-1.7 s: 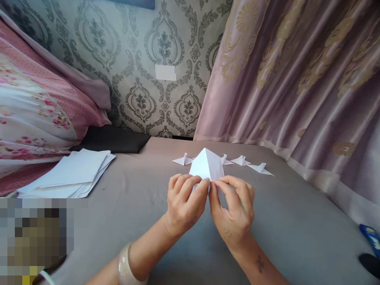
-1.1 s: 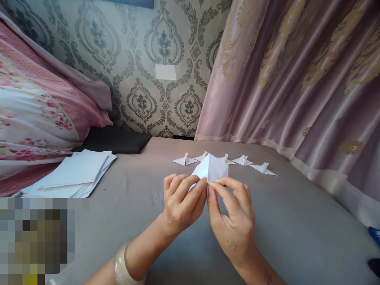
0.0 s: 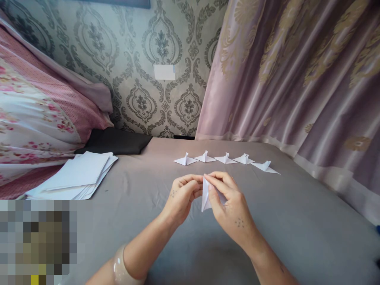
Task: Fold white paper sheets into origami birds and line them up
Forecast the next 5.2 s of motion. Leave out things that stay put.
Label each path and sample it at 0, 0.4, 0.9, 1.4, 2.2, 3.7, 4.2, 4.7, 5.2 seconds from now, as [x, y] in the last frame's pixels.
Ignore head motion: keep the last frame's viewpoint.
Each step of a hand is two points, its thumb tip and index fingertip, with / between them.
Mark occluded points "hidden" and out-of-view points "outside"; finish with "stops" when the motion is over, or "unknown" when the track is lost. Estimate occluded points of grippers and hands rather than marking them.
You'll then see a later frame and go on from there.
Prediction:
partly folded white paper sheet: [208, 194] [221, 207] [223, 185] [223, 181] [220, 182] [211, 177] [203, 171] [211, 192] [212, 194]
left hand: [205, 183]/[209, 182] [217, 187]/[211, 189] [208, 182]/[212, 177] [206, 181]/[214, 176] [204, 181]/[212, 176] [205, 178]/[206, 174] [198, 176]/[197, 172] [206, 210]/[210, 204] [202, 208]/[208, 210]
right hand: [211, 187]/[202, 176] [218, 188]/[206, 181] [241, 179]/[234, 177] [234, 181]/[230, 181] [232, 182]/[228, 179] [218, 188]/[210, 183] [213, 192]/[201, 186] [229, 211]/[218, 209] [227, 201]/[224, 198]

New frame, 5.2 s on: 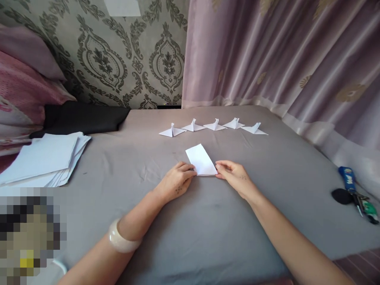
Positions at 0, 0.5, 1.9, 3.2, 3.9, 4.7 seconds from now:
left hand: [192, 175]/[198, 176] [192, 178]/[200, 176] [191, 179]/[201, 177] [187, 179]/[204, 176] [196, 179]/[212, 175] [183, 171]/[194, 175]
right hand: [217, 165]/[214, 163] [211, 169]/[213, 172] [210, 170]/[213, 173] [212, 174]/[216, 176] [220, 169]/[219, 172] [200, 187]/[198, 174]

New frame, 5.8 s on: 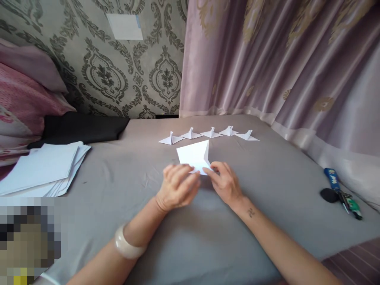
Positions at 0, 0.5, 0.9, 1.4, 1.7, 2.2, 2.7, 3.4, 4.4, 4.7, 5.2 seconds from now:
partly folded white paper sheet: [195, 157] [198, 167] [197, 168] [197, 167] [195, 164] stops
left hand: [196, 180]/[200, 173] [199, 184]/[201, 177] [200, 181]/[203, 182] [207, 179]/[201, 184] [208, 176]/[202, 181] [208, 177]/[203, 180] [208, 177]/[203, 182] [210, 179]/[206, 184] stops
right hand: [211, 173]/[203, 171] [214, 181]/[206, 177] [213, 180]/[206, 178] [218, 182]/[214, 183] [218, 180]/[216, 184] [224, 176]/[222, 174] [221, 184]/[217, 185] [219, 183]/[216, 186] [223, 181]/[221, 179] [224, 182]/[220, 182] [219, 183]/[220, 187]

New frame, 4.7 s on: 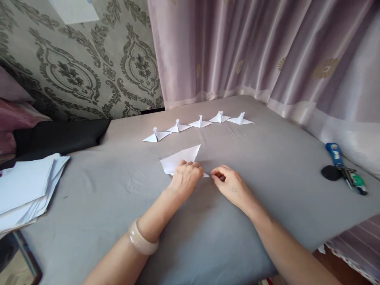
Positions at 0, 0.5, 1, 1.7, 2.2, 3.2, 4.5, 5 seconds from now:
left hand: [201, 173]/[196, 178] [200, 172]/[197, 179] [201, 173]/[197, 178] [180, 172]/[182, 174] [176, 172]/[180, 175] [184, 174]/[179, 180] [180, 169]/[185, 171] [195, 173]/[207, 176]
right hand: [214, 176]/[211, 176] [210, 176]/[211, 180] [215, 178]/[212, 176] [208, 183]/[196, 180] [204, 183]/[195, 180] [202, 185]/[195, 178] [200, 186]/[192, 178] [203, 184]/[195, 180]

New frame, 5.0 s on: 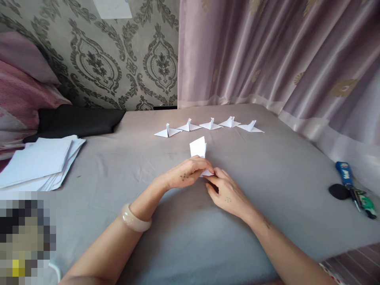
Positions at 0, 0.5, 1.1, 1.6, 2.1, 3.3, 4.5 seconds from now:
partly folded white paper sheet: [199, 154] [198, 160] [199, 158] [200, 156] [211, 154] [206, 157] [199, 168]
left hand: [205, 171]/[216, 176] [189, 163]/[189, 161] [194, 171]/[195, 173] [195, 173]/[197, 176] [200, 175]/[206, 171] [191, 160]/[195, 162] [190, 159]/[194, 160]
right hand: [210, 183]/[202, 179] [211, 179]/[205, 174] [206, 177]/[201, 171] [204, 174]/[204, 178] [202, 168]/[206, 172] [216, 163]/[200, 158] [197, 166]/[186, 159]

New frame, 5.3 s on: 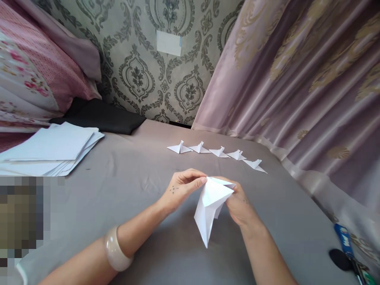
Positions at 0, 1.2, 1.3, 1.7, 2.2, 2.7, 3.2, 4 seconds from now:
partly folded white paper sheet: [211, 203] [214, 205] [214, 205] [219, 205] [218, 209] [220, 202] [225, 197] [218, 190]
left hand: [207, 180]/[208, 180] [207, 176]/[205, 183] [207, 175]/[204, 183] [210, 179]/[206, 186] [210, 180]/[205, 186] [212, 178]/[209, 184] [211, 185]/[218, 184] [207, 178]/[210, 185]
right hand: [209, 188]/[205, 180] [233, 191]/[223, 186] [232, 190]/[224, 184] [236, 192]/[227, 185] [237, 192]/[225, 185] [238, 192]/[224, 186] [240, 196]/[229, 189] [238, 191]/[235, 186]

